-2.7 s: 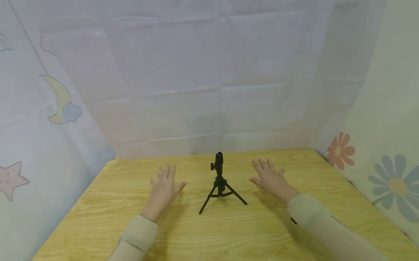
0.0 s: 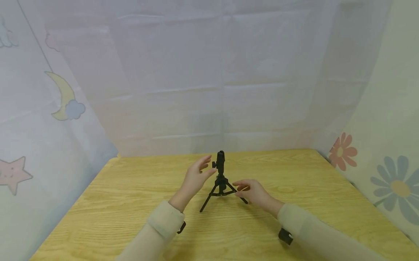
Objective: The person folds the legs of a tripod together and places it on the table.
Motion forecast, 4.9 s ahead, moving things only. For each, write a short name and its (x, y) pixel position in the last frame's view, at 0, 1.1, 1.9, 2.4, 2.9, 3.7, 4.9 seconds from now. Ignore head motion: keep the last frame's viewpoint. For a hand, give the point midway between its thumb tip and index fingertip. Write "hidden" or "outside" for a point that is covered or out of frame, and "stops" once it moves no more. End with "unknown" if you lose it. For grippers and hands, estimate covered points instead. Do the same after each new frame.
right hand: (238, 190) (235, 190) (233, 191) (232, 189) (232, 189) (230, 187) (229, 185)

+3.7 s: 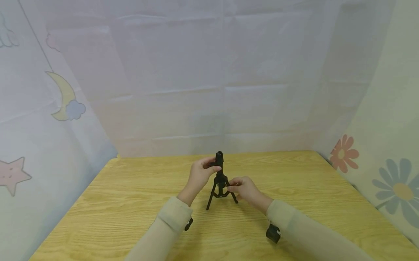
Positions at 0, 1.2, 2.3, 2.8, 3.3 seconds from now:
left hand: (224, 163) (224, 163) (213, 183) (220, 184) (221, 183)
right hand: (231, 188) (229, 186) (236, 194) (233, 200) (232, 199)

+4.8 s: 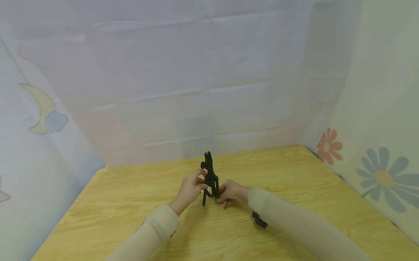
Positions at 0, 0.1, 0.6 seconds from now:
right hand: (220, 201) (222, 201) (228, 189)

